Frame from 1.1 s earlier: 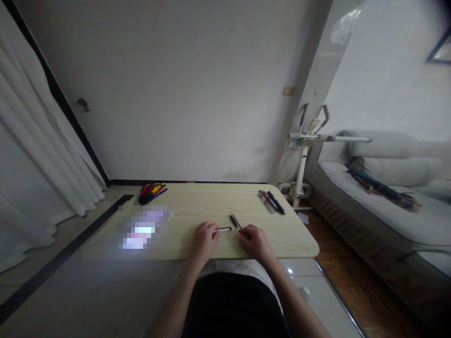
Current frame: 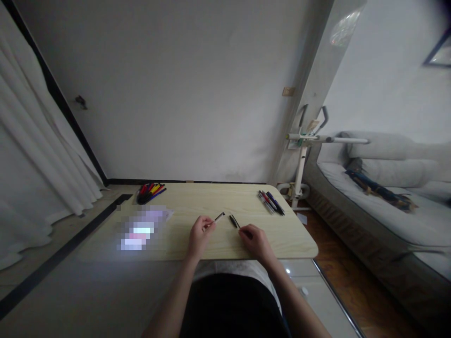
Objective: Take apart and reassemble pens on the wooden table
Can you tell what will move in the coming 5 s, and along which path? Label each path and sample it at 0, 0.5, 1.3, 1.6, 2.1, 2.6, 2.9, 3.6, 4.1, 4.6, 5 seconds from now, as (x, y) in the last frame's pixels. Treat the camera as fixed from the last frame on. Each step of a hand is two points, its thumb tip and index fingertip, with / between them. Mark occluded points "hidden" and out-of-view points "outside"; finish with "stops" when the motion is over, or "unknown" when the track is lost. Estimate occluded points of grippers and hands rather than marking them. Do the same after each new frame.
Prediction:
left hand: (215, 224)/(211, 222) (218, 221)/(212, 213) (215, 221)/(215, 223) (214, 221)/(214, 223) (215, 222)/(210, 214) (215, 222)/(208, 212) (215, 221)/(208, 213) (214, 220)/(206, 213) (214, 220)/(206, 213) (215, 221)/(208, 213) (216, 222)/(210, 214)
right hand: (243, 233)/(239, 234) (243, 233)/(240, 234) (242, 232)/(240, 233) (242, 232)/(241, 233) (239, 233)/(237, 233) (227, 234)/(226, 234) (226, 233)/(226, 232) (225, 235)/(224, 234) (226, 236)/(225, 236) stops

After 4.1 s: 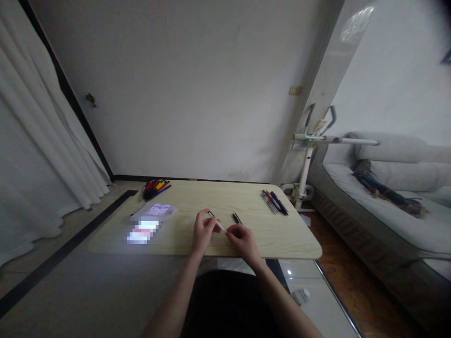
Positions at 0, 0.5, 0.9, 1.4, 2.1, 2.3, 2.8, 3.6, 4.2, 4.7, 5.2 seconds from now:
left hand: (217, 217)/(210, 210) (218, 219)/(212, 211) (220, 219)/(214, 211) (215, 217)/(215, 215) (216, 219)/(219, 218) (217, 220)/(220, 218) (223, 226)/(225, 221) (221, 222)/(221, 219) (215, 218)/(220, 218) stops
right hand: (229, 233)/(228, 234) (227, 235)/(227, 235) (227, 235)/(227, 236) (225, 236)/(226, 236) (225, 235)/(224, 240) (226, 235)/(224, 240) (226, 234)/(224, 240) (225, 237)/(223, 238) (230, 233)/(231, 234) (249, 218)/(248, 221) (249, 225)/(242, 225)

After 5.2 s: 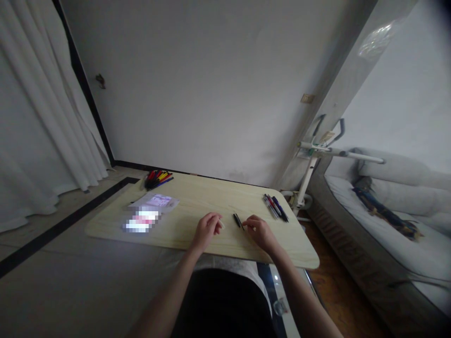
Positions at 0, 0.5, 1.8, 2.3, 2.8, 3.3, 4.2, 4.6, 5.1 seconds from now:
thin pen refill: (240, 222) (241, 221) (247, 228) hidden hidden hidden hidden (246, 229) (240, 231)
right hand: (249, 227)/(242, 226) (248, 230)/(243, 229) (252, 229)/(248, 230) (255, 227)/(253, 228) (254, 227)/(252, 226) (255, 227)/(254, 227) (249, 222)/(245, 223) (246, 221)/(246, 222) (242, 225)/(242, 227)

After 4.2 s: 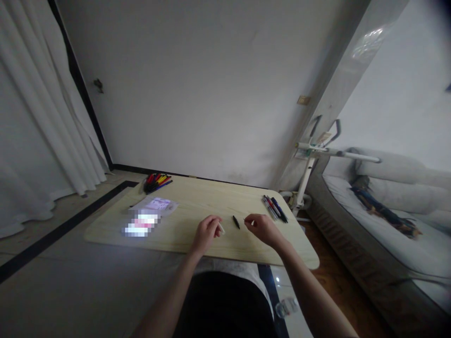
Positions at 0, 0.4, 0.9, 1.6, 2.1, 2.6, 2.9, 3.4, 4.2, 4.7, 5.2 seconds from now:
thin pen refill: hidden (246, 231) (240, 233) (237, 233) (241, 229) (244, 229) (245, 227) (242, 227) (240, 228) (236, 229) (234, 229)
right hand: (249, 223)/(245, 225) (245, 223)/(246, 224) (242, 227)/(242, 229) (237, 229)/(236, 233) (244, 226)/(241, 232) (250, 225)/(249, 231) (251, 224)/(249, 230) (248, 226)/(246, 229) (244, 228)/(241, 229) (240, 230)/(236, 231) (236, 232)/(233, 230)

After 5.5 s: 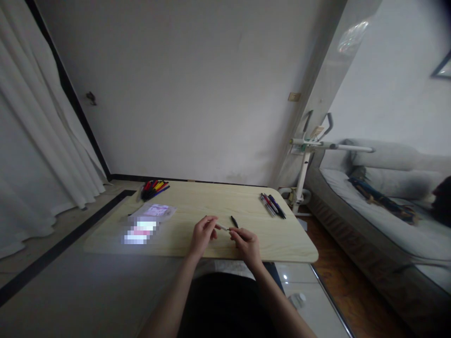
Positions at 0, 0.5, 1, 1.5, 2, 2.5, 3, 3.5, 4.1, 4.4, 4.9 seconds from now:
left hand: (217, 221)/(218, 219) (218, 223)/(221, 222) (223, 226)/(226, 224) (227, 232)/(229, 226) (226, 231)/(228, 225) (225, 228)/(225, 224) stops
right hand: (232, 233)/(229, 230) (230, 234)/(228, 230) (230, 233)/(228, 230) (231, 232)/(228, 229) (230, 233)/(228, 229) (229, 233)/(227, 232) (238, 230)/(236, 224) (243, 220)/(238, 217) (241, 221)/(235, 218) stops

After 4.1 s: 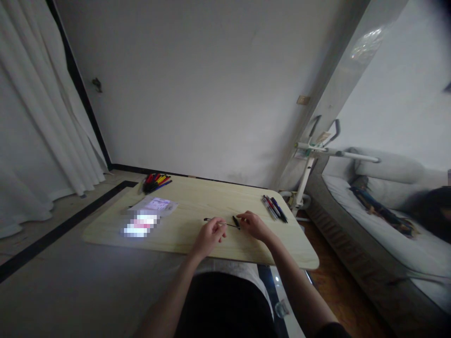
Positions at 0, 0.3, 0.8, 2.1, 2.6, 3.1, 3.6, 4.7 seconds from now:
right hand: (243, 222)/(237, 218) (243, 224)/(236, 219) (242, 224)/(236, 220) (240, 224)/(237, 221) (241, 225)/(240, 221) (244, 224)/(241, 220) (245, 223)/(241, 218) (247, 223)/(246, 223)

